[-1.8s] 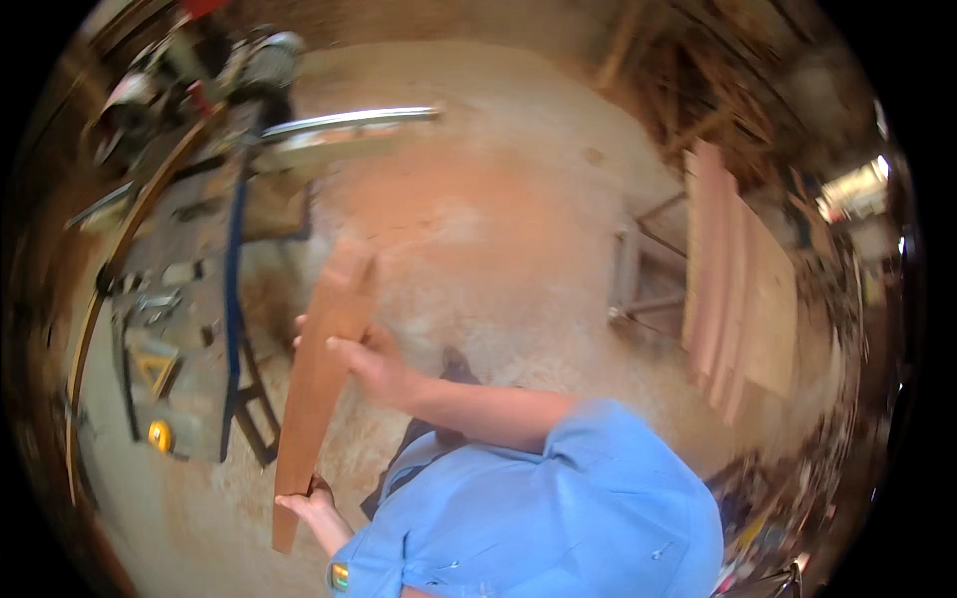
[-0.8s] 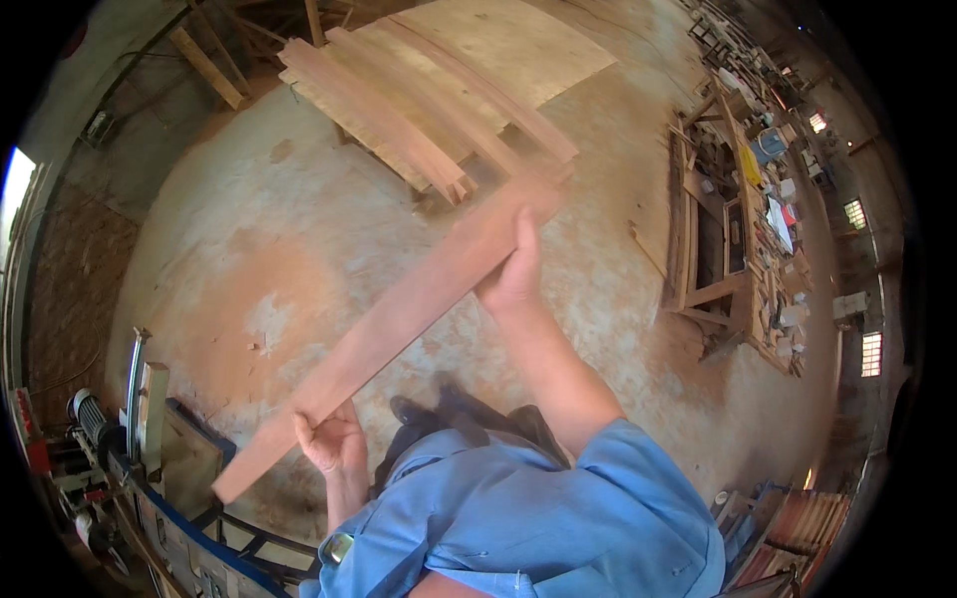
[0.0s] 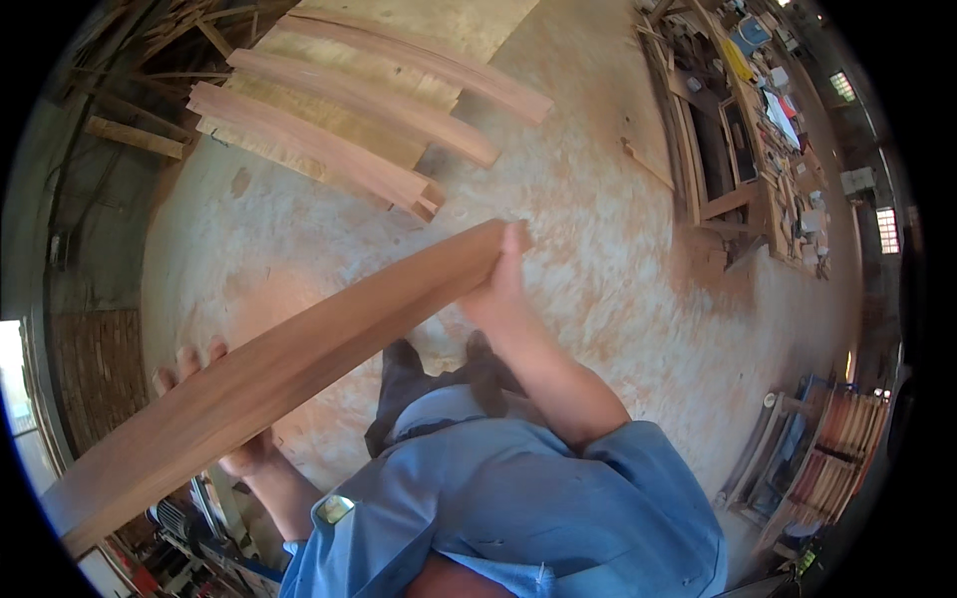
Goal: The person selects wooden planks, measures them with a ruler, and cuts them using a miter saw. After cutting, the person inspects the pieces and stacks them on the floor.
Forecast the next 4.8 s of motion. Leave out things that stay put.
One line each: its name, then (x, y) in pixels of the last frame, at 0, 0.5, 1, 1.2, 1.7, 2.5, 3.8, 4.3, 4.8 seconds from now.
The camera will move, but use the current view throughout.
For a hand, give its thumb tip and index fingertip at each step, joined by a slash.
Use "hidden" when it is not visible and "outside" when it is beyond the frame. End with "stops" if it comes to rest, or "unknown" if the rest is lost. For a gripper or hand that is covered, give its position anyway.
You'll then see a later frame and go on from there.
reddish wooden plank with single tenon: (292, 363) (351, 228) (537, 188) (551, 136) (468, 163) (400, 237) (343, 201) stops
reddish wooden plank with slotted end: (311, 142) (311, 142) (311, 142) (311, 142) (306, 133) (336, 161) (344, 160) (353, 164) (353, 162)
left hand: (213, 445)/(170, 365) (264, 250)/(293, 239) (374, 194)/(380, 159) (378, 158)/(401, 126) (382, 131)/(403, 110) (421, 165)/(432, 150) (404, 157)/(434, 154) (425, 158)/(429, 171) (441, 160)/(436, 175)
right hand: (519, 229)/(477, 228) (587, 211)/(558, 184) (666, 199)/(656, 167) (578, 125)/(613, 131) (442, 158)/(489, 156) (437, 197)/(456, 211) (409, 167)/(405, 190) stops

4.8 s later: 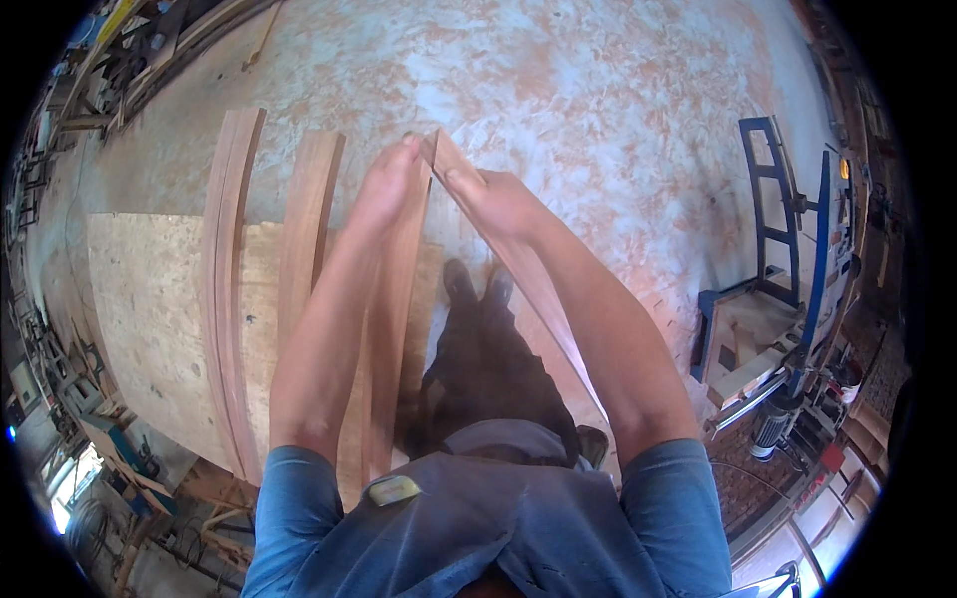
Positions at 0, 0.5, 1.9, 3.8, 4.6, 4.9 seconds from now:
reddish wooden plank with single tenon: (523, 269) (523, 267) (691, 302) (695, 334) (701, 327) (681, 328)
reddish wooden plank with slotted end: (392, 292) (394, 286) (482, 464) (533, 426) (547, 421) (549, 424)
left hand: (409, 137)/(423, 145) (421, 141)/(418, 140) (732, 446)/(673, 286) (744, 417)/(750, 385) (742, 398)/(738, 358) (721, 406)/(715, 371)
right hand: (450, 176)/(462, 185) (450, 176)/(458, 178) (690, 362)/(634, 208) (708, 389)/(669, 303) (722, 375)/(671, 294) (691, 380)/(656, 301)

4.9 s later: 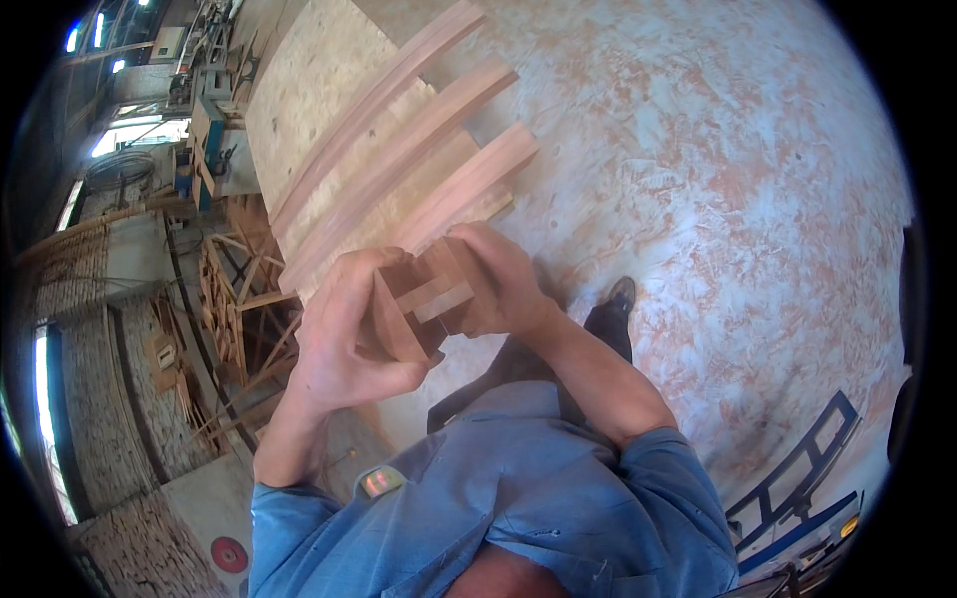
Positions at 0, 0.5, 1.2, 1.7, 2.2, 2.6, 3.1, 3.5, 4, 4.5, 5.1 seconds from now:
reddish wooden plank with single tenon: (459, 283) (461, 285) (458, 282) (453, 273) (448, 270) (451, 261) (458, 261) (466, 262) (463, 262) (456, 258) (455, 258)
reddish wooden plank with slotted end: (393, 314) (393, 310) (390, 305) (382, 296) (377, 288) (381, 279) (392, 279) (400, 281) (395, 281) (385, 274) (385, 284)
left hand: (412, 348)/(393, 258) (417, 337)/(394, 251) (444, 322)/(397, 243) (435, 318)/(392, 235) (445, 316)/(387, 231) (444, 306)/(393, 221) (453, 302)/(406, 221) (461, 303)/(414, 224) (457, 305)/(408, 224) (451, 300)/(399, 221) (443, 315)/(399, 234)
right hand: (440, 334)/(448, 233) (437, 332)/(444, 232) (439, 333)/(440, 229) (436, 322)/(438, 231) (433, 321)/(436, 228) (433, 308)/(435, 220) (441, 308)/(448, 220) (447, 315)/(456, 219) (443, 314)/(452, 219) (440, 309)/(444, 219) (444, 304)/(446, 223)

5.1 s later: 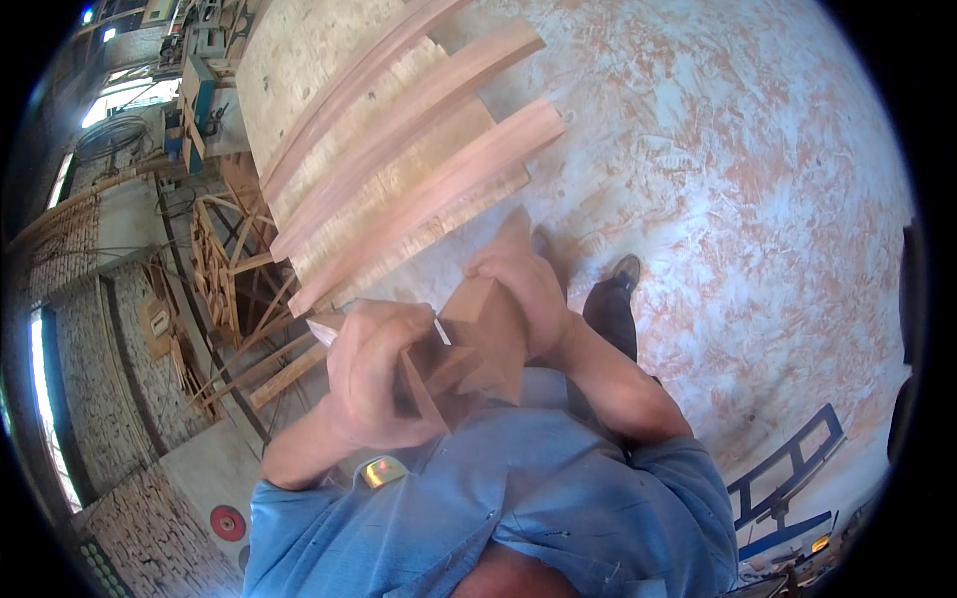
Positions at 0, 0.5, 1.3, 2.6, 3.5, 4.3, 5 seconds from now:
reddish wooden plank with single tenon: (487, 311) (483, 313) (488, 311) (486, 306) (494, 311) (503, 316) (511, 308)
reddish wooden plank with slotted end: (407, 366) (406, 369) (415, 363) (413, 357) (422, 362) (431, 368) (434, 359)
left hand: (473, 388)/(428, 316) (475, 384)/(424, 322) (482, 379)/(435, 312) (485, 373)/(434, 301) (490, 377)/(443, 308) (498, 383)/(460, 317) (499, 382)/(464, 309)
right hand: (470, 361)/(479, 269) (463, 352)/(470, 270) (467, 358)/(475, 267) (466, 357)/(475, 260) (474, 358)/(480, 264) (482, 361)/(492, 269) (488, 361)/(504, 264)

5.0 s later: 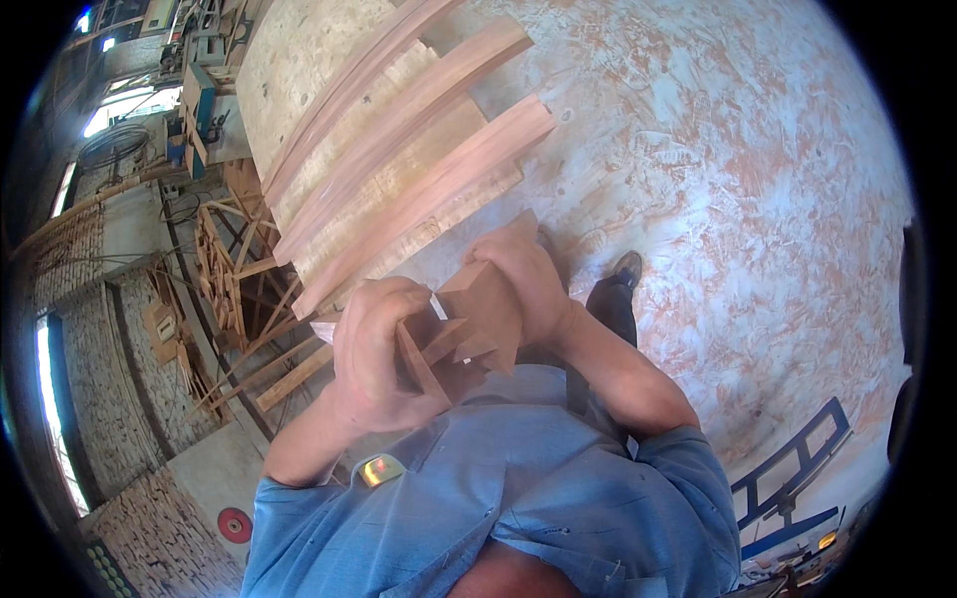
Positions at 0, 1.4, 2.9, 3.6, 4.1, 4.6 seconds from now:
reddish wooden plank with single tenon: (486, 296) (529, 248) (598, 200) (613, 185) (678, 247) (691, 407)
reddish wooden plank with slotted end: (404, 344) (398, 281) (428, 141) (410, 170) (409, 206) (377, 270)
left hand: (473, 368)/(426, 293) (447, 308)/(415, 212) (484, 103)/(492, 98) (510, 120)/(480, 91) (517, 147)/(495, 115) (564, 319)/(587, 244)
right hand: (466, 349)/(476, 253) (503, 299)/(519, 204) (552, 210)/(591, 173) (606, 212)/(633, 160) (689, 289)/(692, 208) (658, 451)/(718, 353)

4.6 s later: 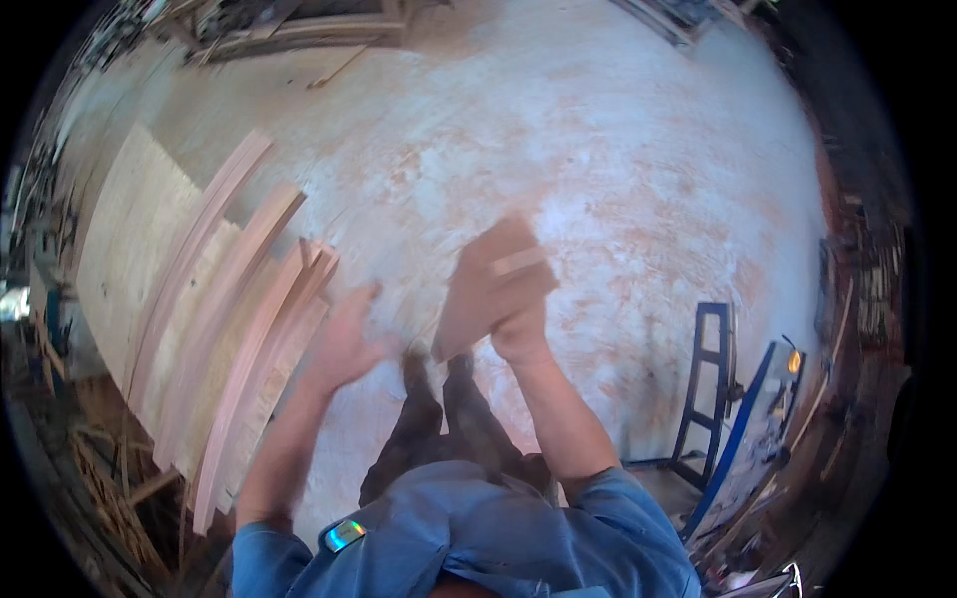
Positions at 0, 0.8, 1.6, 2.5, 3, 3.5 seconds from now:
reddish wooden plank with single tenon: (481, 295) (764, 431) (750, 473) (753, 457) (747, 468) (743, 472)
steel ruler: hidden (762, 410) (762, 410) (784, 412) (796, 441) (791, 448)
left hand: (389, 337)/(373, 279) (757, 474)/(754, 435) (787, 424)/(787, 417) (787, 416)/(786, 415) (806, 448)/(804, 448) (800, 455)/(798, 457)
right hand: (482, 330)/(475, 258) (727, 476)/(736, 445) (741, 489)/(738, 487) (754, 463)/(750, 459) (746, 473)/(742, 468) (739, 478)/(736, 475)

